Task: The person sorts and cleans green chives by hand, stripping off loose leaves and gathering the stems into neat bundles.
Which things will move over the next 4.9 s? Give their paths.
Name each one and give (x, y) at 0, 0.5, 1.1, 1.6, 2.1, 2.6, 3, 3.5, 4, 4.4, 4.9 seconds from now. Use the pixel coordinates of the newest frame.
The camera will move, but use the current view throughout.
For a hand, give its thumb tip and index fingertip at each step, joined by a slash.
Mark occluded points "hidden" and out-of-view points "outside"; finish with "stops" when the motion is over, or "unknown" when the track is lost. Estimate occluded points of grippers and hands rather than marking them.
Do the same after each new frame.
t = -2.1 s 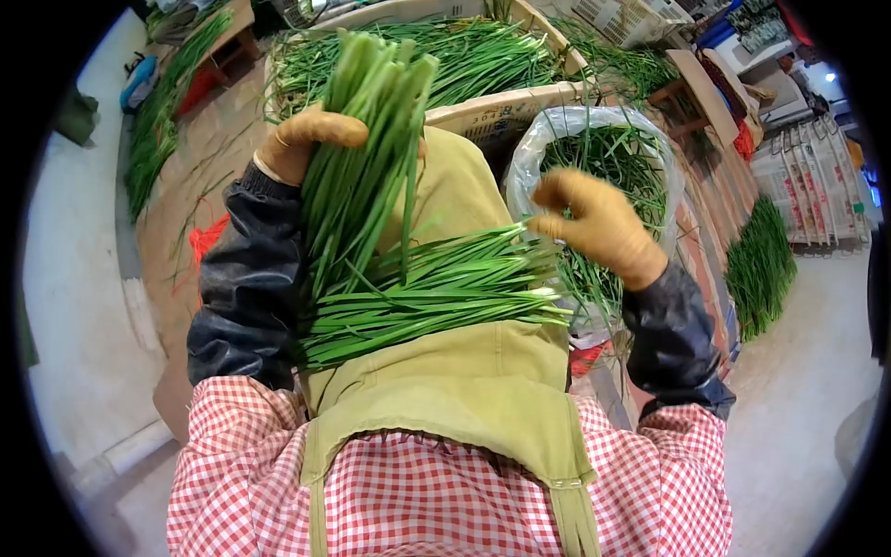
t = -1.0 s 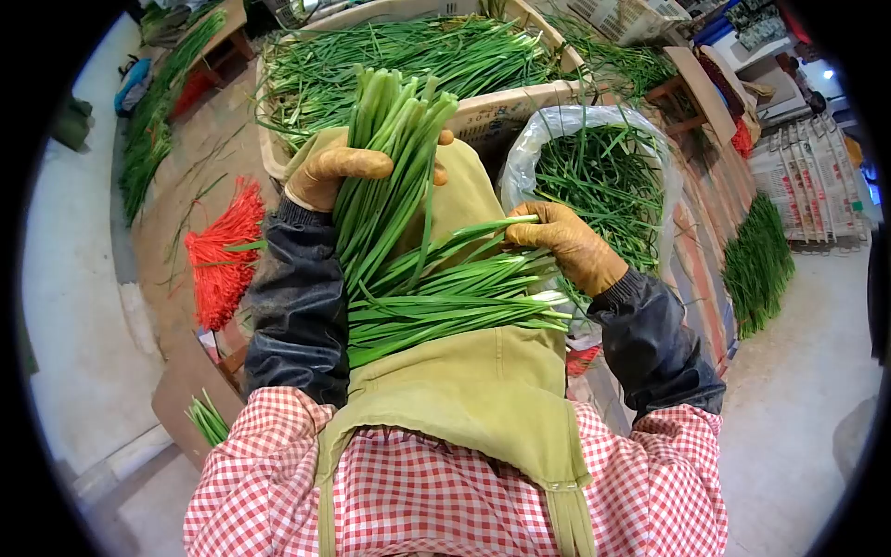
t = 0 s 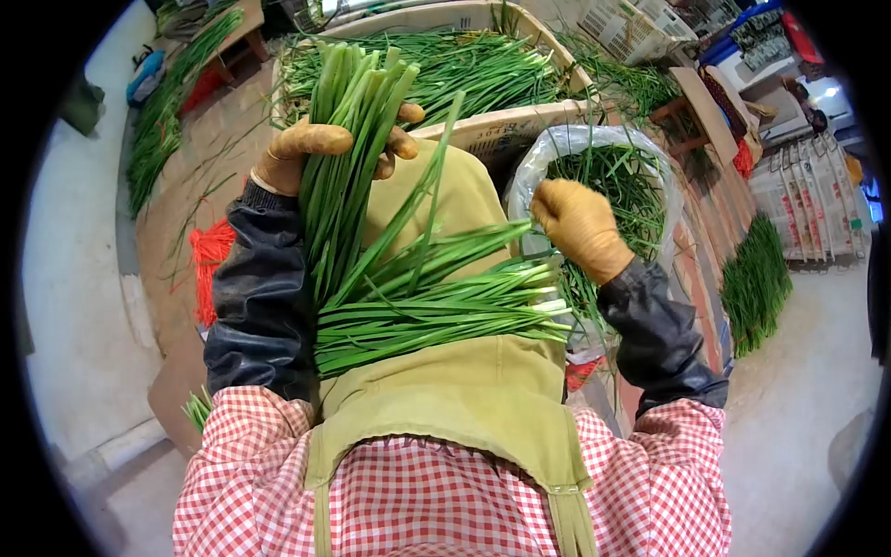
bundle of green chives: (348, 164) (351, 168) (378, 174) (340, 168) (315, 176) (301, 178) (344, 179) (354, 182) (422, 207) (437, 212) (404, 219)
left hand: (340, 136)/(412, 106) (341, 131)/(413, 115) (362, 159)/(437, 141) (308, 140)/(387, 113) (267, 146)/(343, 97) (249, 152)/(328, 104) (316, 145)/(365, 120) (343, 147)/(416, 100) (451, 182)/(481, 173) (461, 189)/(497, 166) (423, 185)/(472, 144)
right hand: (533, 206)/(541, 201) (548, 227)/(543, 224) (459, 68)/(456, 124) (443, 155)/(466, 148) (406, 290)/(411, 277) (406, 148)/(383, 156) (411, 122)/(394, 123) (577, 189)/(581, 161) (552, 235)/(547, 228) (514, 153)/(502, 162) (535, 275)/(537, 277)

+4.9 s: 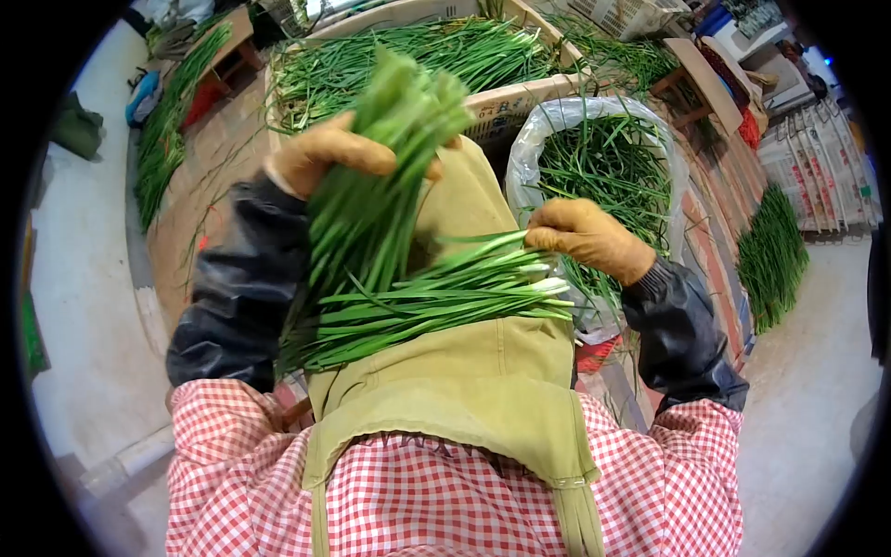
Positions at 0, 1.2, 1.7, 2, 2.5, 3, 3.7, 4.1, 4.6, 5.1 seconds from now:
bundle of green chives: (376, 195) (373, 165) (407, 194) (373, 186) (389, 192) (401, 200) (395, 192) (359, 183) (352, 183) (360, 184)
left hand: (385, 157)/(442, 116) (378, 122)/(442, 116) (414, 163)/(462, 137) (370, 143)/(439, 128) (394, 146)/(455, 141) (413, 165)/(472, 142) (390, 144)/(451, 146) (332, 128)/(405, 118) (332, 138)/(413, 117) (349, 134)/(413, 123)
right hand: (529, 247)/(533, 250) (642, 194)/(652, 196) (488, 126)/(485, 136) (522, 221)/(517, 192) (563, 178)/(554, 175) (533, 199)/(529, 205) (532, 219)/(528, 220) (666, 192)/(668, 190) (557, 198)/(546, 191) (516, 181)/(503, 181)

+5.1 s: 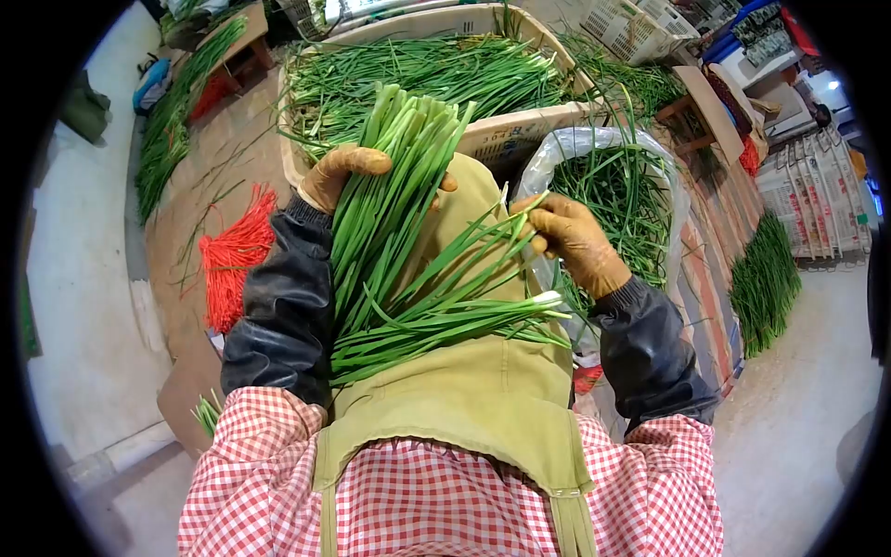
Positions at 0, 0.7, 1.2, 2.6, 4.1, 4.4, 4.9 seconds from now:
bundle of green chives: (386, 209) (360, 205) (413, 224) (413, 216) (409, 242) (408, 239) (423, 251)
left hand: (380, 160)/(440, 150) (331, 173)/(422, 137) (412, 192)/(469, 174) (417, 159)/(473, 161) (393, 185)/(467, 154) (390, 183)/(458, 162) (410, 204)/(462, 171)
right hand: (532, 214)/(519, 212) (564, 176)/(546, 185) (541, 223)/(538, 218) (584, 204)/(584, 203) (559, 175)/(552, 175) (577, 278)/(573, 287) (546, 222)/(547, 219)

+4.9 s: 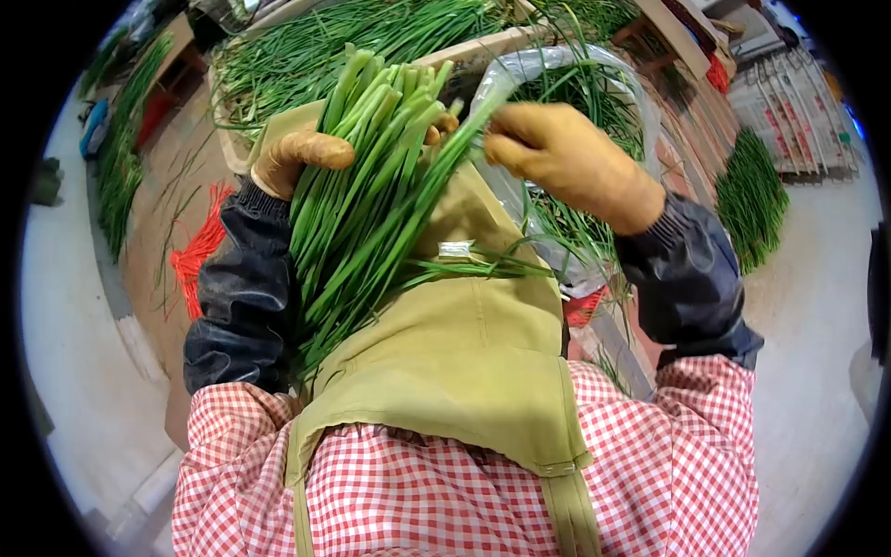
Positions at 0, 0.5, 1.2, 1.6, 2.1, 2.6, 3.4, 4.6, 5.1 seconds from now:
bundle of green chives: (362, 202) (314, 189) (315, 182) (323, 185) (321, 184) (279, 162) (183, 194) (383, 170) (391, 201)
loose pile of chive stalks: (466, 269) (454, 275) (514, 205) hidden hidden hidden hidden hidden hidden
left hand: (334, 154)/(391, 108) (236, 138)/(356, 90) (255, 128)/(369, 80) (259, 144)/(346, 79) (248, 140)/(337, 70) (216, 106)/(340, 48) (95, 118)/(187, 7) (397, 94)/(442, 97) (411, 123)/(352, 103)
right hand: (493, 140)/(496, 139) (524, 264)/(529, 270) (652, 140)/(631, 144) outside/(366, 15) (497, 33)/(487, 41) (700, 26)/(680, 21) (391, 258)/(389, 236) (487, 44)/(440, 27) (417, 63)/(404, 56)

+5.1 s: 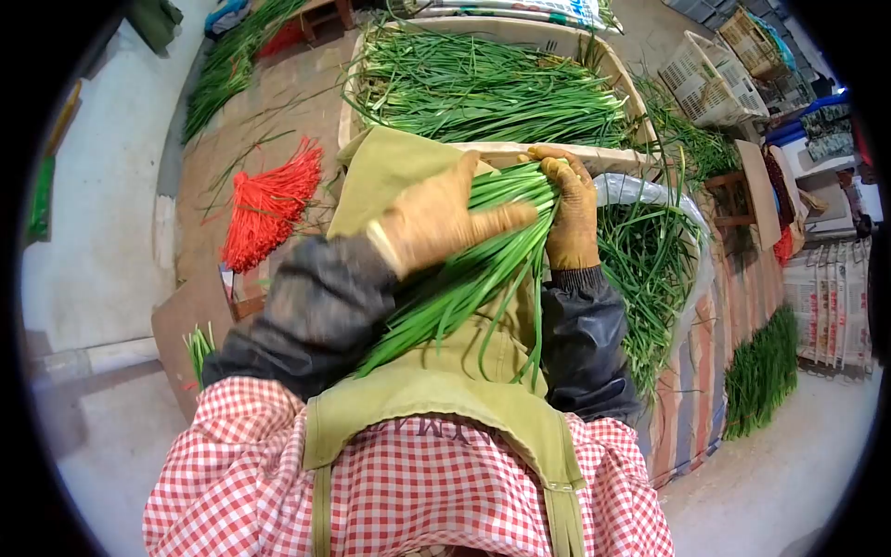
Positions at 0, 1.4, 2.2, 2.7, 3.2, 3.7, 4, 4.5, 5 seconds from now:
bundle of green chives: (473, 265) (390, 227) (442, 242) (436, 252) (442, 248) (464, 253) (459, 254) stops
left hand: (525, 220)/(481, 164) (397, 187)/(424, 200) (436, 235)/(479, 223) (459, 229)/(493, 225) (458, 223)/(488, 221) (481, 256)/(511, 235) (494, 242)/(511, 199) (487, 186)/(490, 184) (490, 161)/(489, 169)
right hand: (548, 161)/(541, 149) (422, 200)/(427, 203) (633, 178)/(624, 179) (516, 172)/(497, 144) (536, 180)/(538, 185) (556, 184)/(582, 145) (534, 176)/(539, 142) (533, 172)/(525, 155) (524, 165)/(513, 165)

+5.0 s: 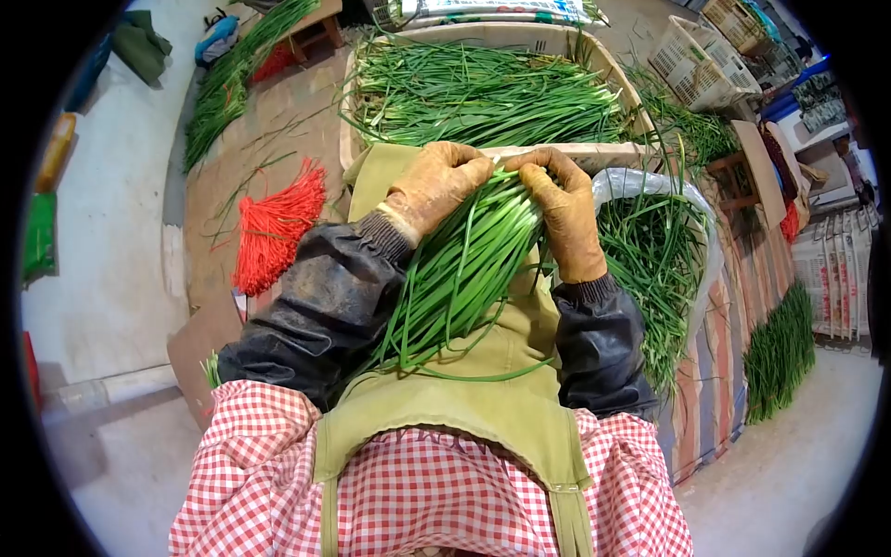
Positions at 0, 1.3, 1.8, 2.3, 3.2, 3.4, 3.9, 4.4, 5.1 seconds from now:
bundle of green chives: (466, 265) (697, 26) (245, 445) (234, 449) (236, 434) (234, 430) (235, 441) (229, 428) (237, 420)
long single chive leaf: hidden hidden hidden (261, 447) (261, 447) (261, 447) (261, 447) (242, 444) hidden
left hand: (491, 168)/(491, 176) (348, 29)/outside (190, 421)/(164, 380) (227, 476)/(215, 462) (235, 402)/(199, 409) (236, 403)/(205, 411) (237, 402)/(202, 414) (237, 404)/(199, 412) (226, 389)/(202, 394)

